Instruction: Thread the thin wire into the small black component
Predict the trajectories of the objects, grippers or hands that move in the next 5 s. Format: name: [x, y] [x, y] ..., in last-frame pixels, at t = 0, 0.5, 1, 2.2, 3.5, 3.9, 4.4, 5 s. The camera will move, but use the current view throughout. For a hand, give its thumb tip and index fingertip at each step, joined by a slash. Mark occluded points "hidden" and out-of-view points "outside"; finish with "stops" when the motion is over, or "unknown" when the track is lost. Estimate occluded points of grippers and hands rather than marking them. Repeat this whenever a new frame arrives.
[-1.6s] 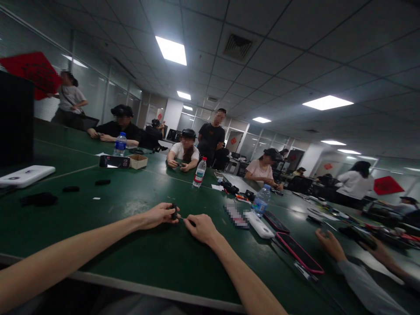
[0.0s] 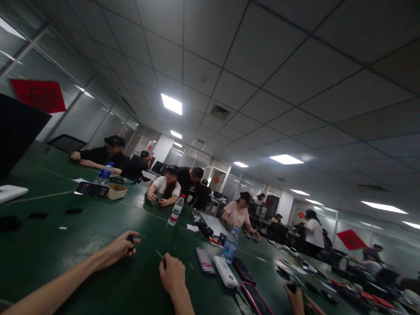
small black component: [130, 242] [131, 240] [141, 222] [160, 203] stops
thin wire tool with black handle: [162, 258] [167, 254] [164, 230] [162, 214] stops
left hand: [136, 245]/[138, 233] [133, 244]/[137, 232] [144, 224]/[146, 216] [162, 204]/[162, 205] stops
right hand: [165, 261]/[164, 261] [168, 256]/[169, 256] [168, 232]/[166, 232] [162, 212]/[164, 217] [161, 217]/[160, 216] [162, 216]/[163, 218] stops

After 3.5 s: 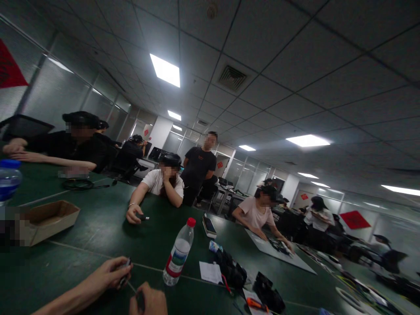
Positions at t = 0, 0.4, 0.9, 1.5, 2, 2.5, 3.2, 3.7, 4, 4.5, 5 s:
small black component: [125, 272] [130, 280] [130, 275] [128, 273] [128, 274] [128, 272] [128, 270] [126, 275] stops
thin wire tool with black handle: [136, 293] [138, 300] [141, 297] [141, 295] [141, 295] [142, 286] [140, 290] [136, 289] [136, 291] [136, 292] [140, 290]
left hand: [134, 263]/[133, 268] [133, 281]/[136, 277] [133, 271]/[135, 269] [133, 278]/[135, 271] [131, 282]/[135, 274] [132, 268]/[135, 267] [130, 272]/[137, 263] [132, 273]/[132, 275] [131, 273]/[132, 275] stops
right hand: [136, 298]/[135, 292] [138, 300]/[141, 301] [141, 293]/[143, 299] [144, 293]/[145, 301] [144, 294]/[145, 301] [145, 285]/[143, 293] [142, 287]/[142, 294] [140, 292]/[141, 296] [139, 291]/[141, 298] [138, 292]/[140, 297] [141, 289]/[141, 297]

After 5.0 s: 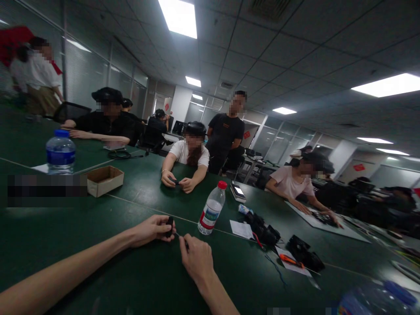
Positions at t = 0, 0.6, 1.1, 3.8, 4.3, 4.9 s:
small black component: [170, 226] [169, 225] [170, 226] [160, 258] [155, 270] [159, 264]
thin wire tool with black handle: [182, 239] [181, 240] [180, 240] [177, 281] [176, 275] [177, 280]
left hand: [173, 227]/[175, 227] [173, 225]/[174, 225] [173, 226]/[175, 227] [170, 255]/[165, 260] [164, 251]/[164, 267] [168, 265]/[169, 267]
right hand: [183, 238]/[184, 244] [181, 239]/[182, 245] [181, 240]/[183, 244] [179, 283]/[179, 280] [181, 286]/[178, 278] [183, 288]/[179, 291]

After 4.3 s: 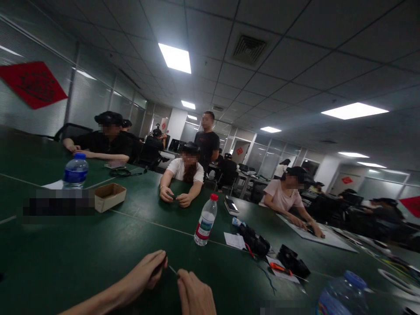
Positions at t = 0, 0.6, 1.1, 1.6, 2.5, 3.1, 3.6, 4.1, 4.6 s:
small black component: [159, 267] [163, 261] [166, 262] [166, 262] [167, 264] [168, 265] [167, 265] [167, 271] [165, 269]
thin wire tool with black handle: [176, 272] [177, 277] [180, 279] [180, 279] [178, 282] [178, 283] [178, 282] [184, 275] [179, 288]
left hand: [167, 250]/[166, 265] [171, 260]/[170, 265] [170, 267]/[172, 261] [170, 268]/[173, 261] [170, 270]/[174, 262] [171, 270]/[173, 266] [171, 269]/[173, 269] [171, 276]/[175, 268] [168, 271]/[173, 256]
right hand: [181, 280]/[178, 276] [182, 282]/[179, 286] [183, 278]/[183, 289] [182, 279]/[183, 289] [181, 284]/[183, 291] [182, 284]/[183, 291] [181, 284]/[181, 293] [187, 276]/[185, 286] [181, 288]/[182, 296]

